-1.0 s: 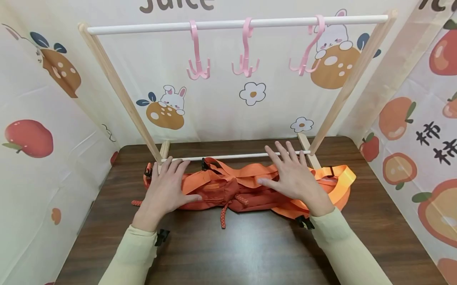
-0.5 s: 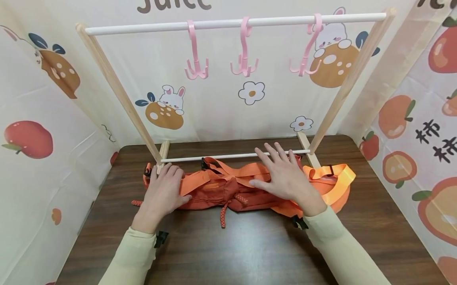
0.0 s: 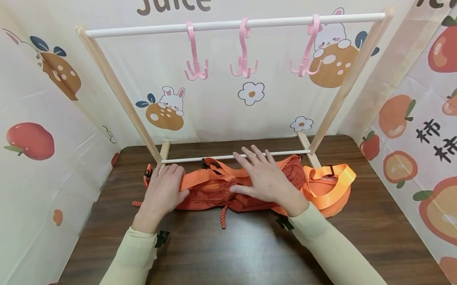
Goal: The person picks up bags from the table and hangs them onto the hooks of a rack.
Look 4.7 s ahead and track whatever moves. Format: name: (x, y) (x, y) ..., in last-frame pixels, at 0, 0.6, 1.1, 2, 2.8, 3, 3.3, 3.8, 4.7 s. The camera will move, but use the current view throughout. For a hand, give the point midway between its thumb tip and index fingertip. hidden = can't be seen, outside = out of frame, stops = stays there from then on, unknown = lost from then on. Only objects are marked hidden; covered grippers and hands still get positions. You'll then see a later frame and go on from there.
rust-red waist bag: (196, 196) (195, 197) (194, 197) (193, 194) (192, 190) (192, 191) (193, 192) (194, 189) (202, 167)
left hand: (183, 184) (186, 173) (188, 165) (181, 153) (156, 150) (149, 148) (141, 145) (142, 137) (153, 86)
right hand: (232, 171) (205, 173) (191, 162) (198, 144) (203, 133) (204, 133) (205, 130) (210, 124) (214, 88)

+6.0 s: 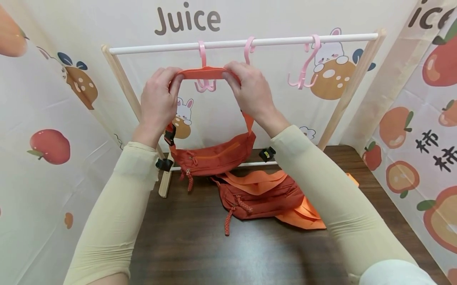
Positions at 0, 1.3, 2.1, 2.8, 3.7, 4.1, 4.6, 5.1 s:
left hand: (184, 73) (182, 89) (177, 121) (176, 128) (178, 128) (176, 127) (175, 127) (181, 133)
right hand: (222, 72) (222, 83) (228, 113) (225, 113) (234, 113) (235, 114) (236, 119) (242, 134)

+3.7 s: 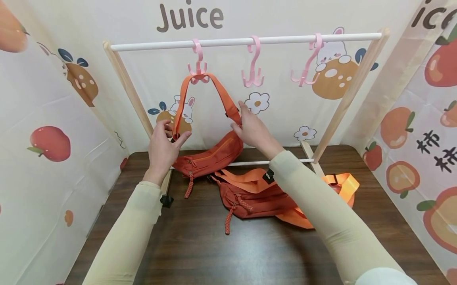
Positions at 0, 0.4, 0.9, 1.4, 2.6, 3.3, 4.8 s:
left hand: (179, 127) (178, 126) (177, 126) (182, 131) (230, 167) (244, 179) (243, 180)
right hand: (235, 111) (236, 112) (238, 118) (244, 133) (257, 179) (257, 181) (262, 180)

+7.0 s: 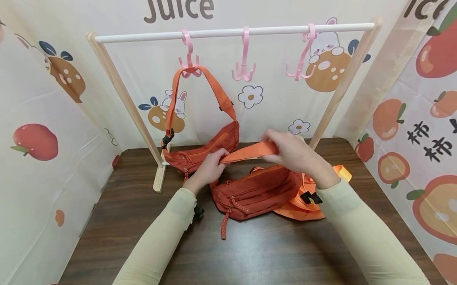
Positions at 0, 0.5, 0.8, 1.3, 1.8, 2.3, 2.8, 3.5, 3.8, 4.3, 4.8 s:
rust-red waist bag: (256, 192) (257, 192) (258, 193) (255, 196) (257, 195) (257, 193) (254, 194) (248, 186) (244, 182) (239, 164) (241, 158)
left hand: (230, 161) (233, 158) (229, 151) (226, 150) (225, 151) (222, 142) (221, 137) (223, 123) (223, 120) (219, 111) (217, 90)
right hand: (263, 152) (254, 142) (250, 146) (249, 150) (250, 146) (254, 135) (255, 130) (257, 121) (258, 118) (259, 106) (261, 85)

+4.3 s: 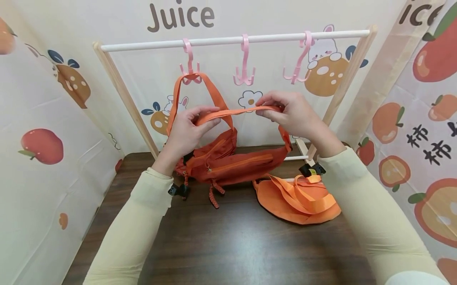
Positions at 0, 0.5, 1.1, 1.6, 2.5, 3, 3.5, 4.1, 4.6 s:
rust-red waist bag: (239, 167) (240, 161) (242, 150) stops
left hand: (219, 115) (217, 95) (215, 70) (216, 65) (218, 77) (221, 86) (222, 100) (217, 115) (217, 121)
right hand: (258, 110) (259, 90) (260, 66) (260, 64) (258, 73) (257, 75) (258, 82) (257, 93) (258, 95)

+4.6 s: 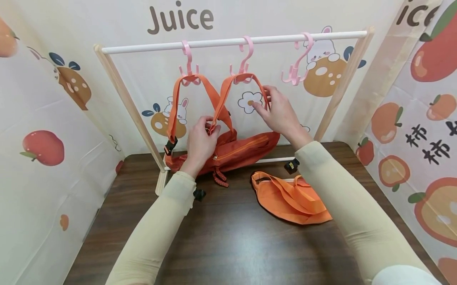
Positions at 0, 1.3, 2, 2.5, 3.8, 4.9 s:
left hand: (217, 122) (212, 132) (207, 140) (219, 152) (263, 171) (273, 175)
right hand: (257, 95) (270, 115) (273, 132) (277, 146) (286, 179) (287, 185)

